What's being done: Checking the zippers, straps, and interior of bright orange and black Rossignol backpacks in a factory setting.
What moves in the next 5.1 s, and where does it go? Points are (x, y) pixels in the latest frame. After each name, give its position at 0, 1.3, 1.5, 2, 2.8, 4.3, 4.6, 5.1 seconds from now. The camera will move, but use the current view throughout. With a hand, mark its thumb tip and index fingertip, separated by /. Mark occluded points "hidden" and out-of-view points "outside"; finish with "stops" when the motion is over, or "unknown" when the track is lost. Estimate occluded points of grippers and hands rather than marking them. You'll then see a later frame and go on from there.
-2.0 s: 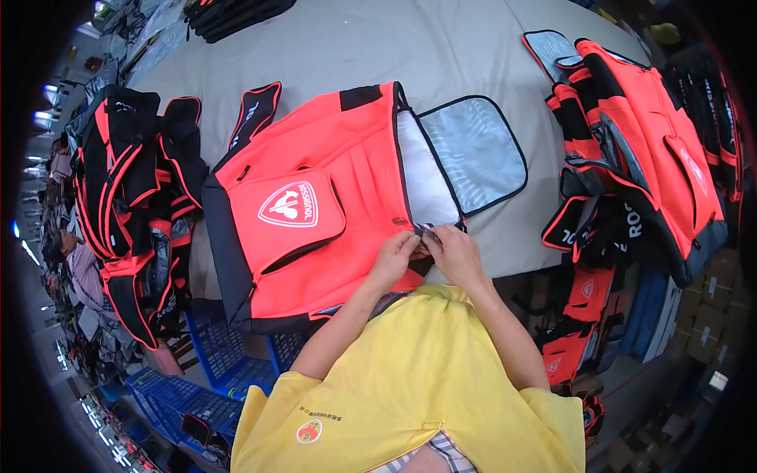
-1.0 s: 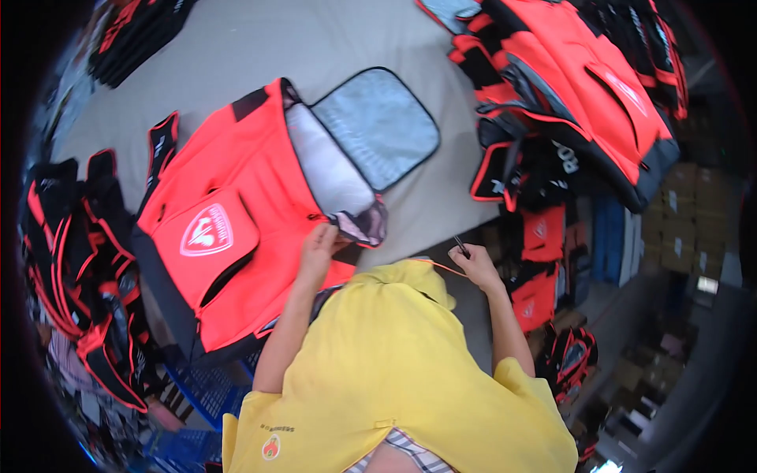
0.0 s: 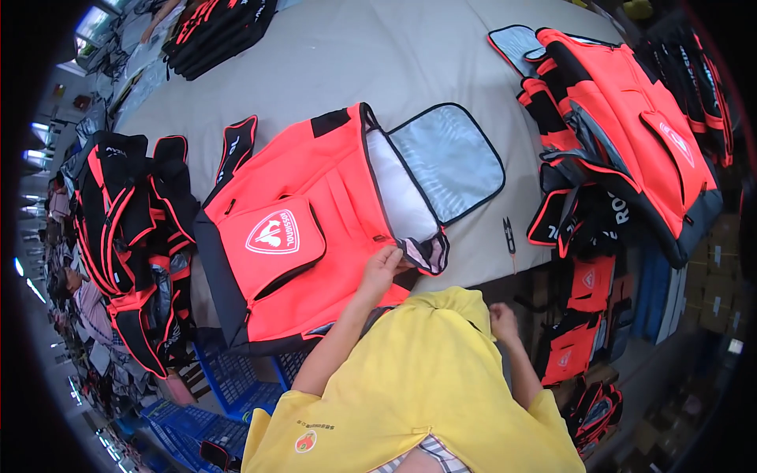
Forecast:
orange and black Rossignol backpack: (302, 227) (308, 212) (308, 211) (308, 212) (311, 213) (300, 224) (285, 242) (284, 265)
small lighter: hidden hidden hidden hidden hidden (495, 250) (378, 251) (365, 264)
left hand: (399, 250)/(407, 256) (396, 238)/(404, 242) (397, 238)/(405, 242) (400, 238)/(408, 243) (402, 238)/(410, 242) (410, 252)/(399, 244) (379, 270)/(375, 259) (351, 303)/(349, 298)
right hand: (488, 309)/(489, 308) (438, 287)/(438, 276) (439, 282)/(439, 271) (445, 281)/(446, 270) (452, 292)/(454, 281) (478, 249)/(482, 249) (381, 245)/(361, 237) (350, 282)/(356, 277)

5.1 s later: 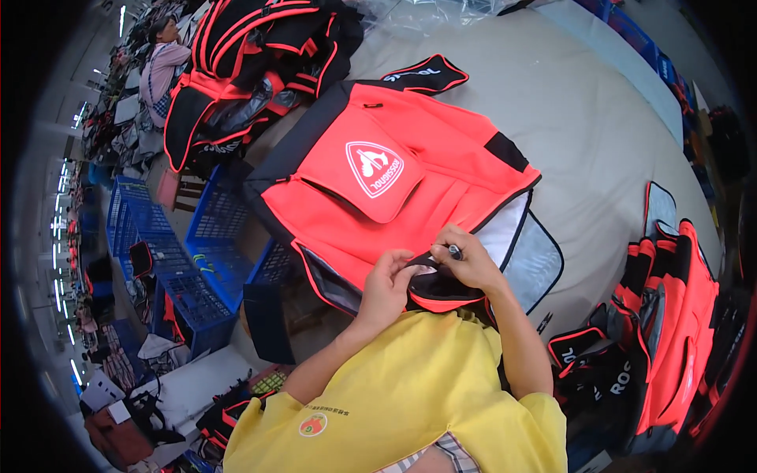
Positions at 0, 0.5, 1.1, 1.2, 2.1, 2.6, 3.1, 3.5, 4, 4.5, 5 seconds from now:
small lighter: (454, 251) (463, 257) (472, 260) (478, 259) (469, 288) (468, 287) (468, 287) (470, 287) (468, 285) (470, 287) (500, 298)
left hand: (414, 267)/(415, 262) (420, 266)/(419, 262) (429, 267)/(431, 269) (434, 270)/(437, 270) (449, 280)/(451, 277) (449, 280)/(450, 278) (448, 279)/(451, 277) (448, 279)/(450, 278) (447, 279)/(450, 277) (447, 278)/(450, 277) (443, 273)/(447, 272)
right hand: (432, 252)/(436, 253) (442, 253)/(444, 258) (448, 256)/(449, 255) (453, 259)/(460, 249) (466, 295)/(475, 274) (465, 297)/(476, 274) (466, 297)/(475, 272) (464, 296)/(476, 273) (464, 295)/(476, 272) (463, 295)/(476, 271) (491, 303)/(504, 288)

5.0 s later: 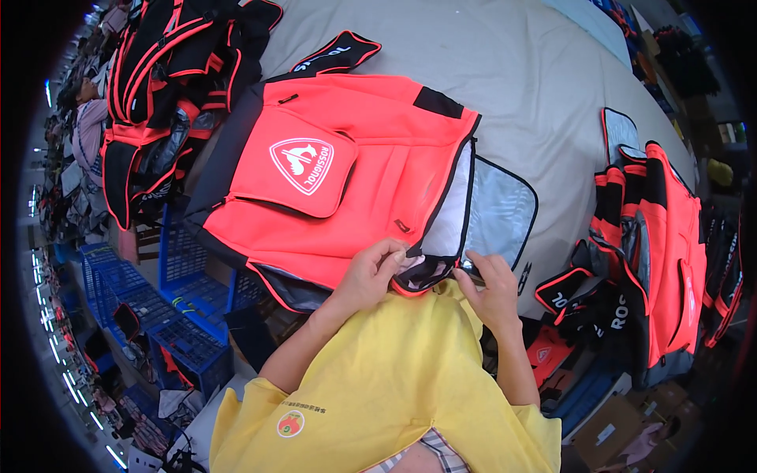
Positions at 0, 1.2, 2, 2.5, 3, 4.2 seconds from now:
orange and black Rossignol backpack: (332, 176) (342, 173) (346, 166) (341, 173) stops
left hand: (401, 255)/(406, 253) (414, 266)/(400, 268) (406, 251)/(395, 258) outside outside (219, 208)/(211, 188)
right hand: (460, 273)/(470, 254) (451, 335)/(452, 328) (448, 317)/(447, 306) (491, 334)/(489, 332) (495, 341)/(495, 338) (297, 343)/(293, 319)

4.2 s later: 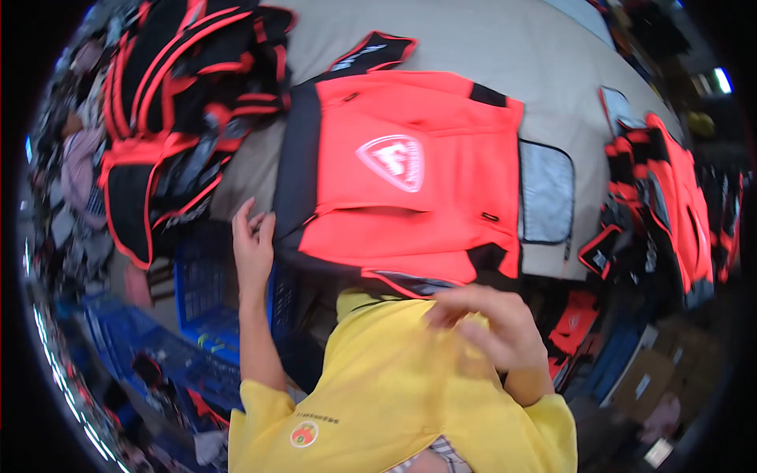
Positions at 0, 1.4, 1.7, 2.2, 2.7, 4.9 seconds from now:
orange and black Rossignol backpack: (408, 175) (470, 165) (470, 156) (610, 131) hidden (680, 225)
left hand: (281, 221)/(263, 201) (354, 162)/(342, 158) (342, 155)/(347, 158) (432, 161)/(456, 158) (713, 250)/(716, 250) (643, 318)/(659, 307)
right hand: (459, 334)/(440, 313) (474, 262)/(487, 269) (485, 256)/(484, 252) (692, 249)/(685, 224) unknown

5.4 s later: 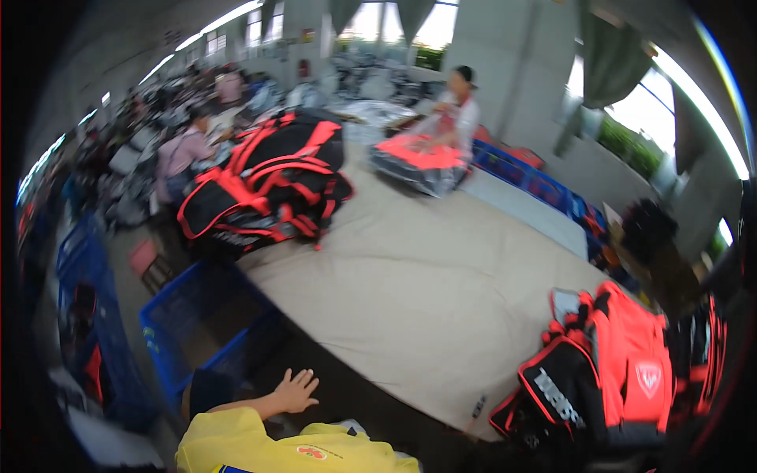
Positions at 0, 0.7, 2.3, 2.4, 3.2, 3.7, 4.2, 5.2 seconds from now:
orange and black Rossignol backpack: hidden hidden outside outside outside hidden (518, 458) (401, 316)
left hand: (319, 403)/(319, 381) (294, 413)/(286, 409) (415, 386)/(415, 375) (414, 387)/(414, 377) (440, 434)/(435, 424) outside (385, 388)/(409, 370) (375, 290)/(374, 269)
right hand: outside (398, 426)/(402, 425) outside outside unknown

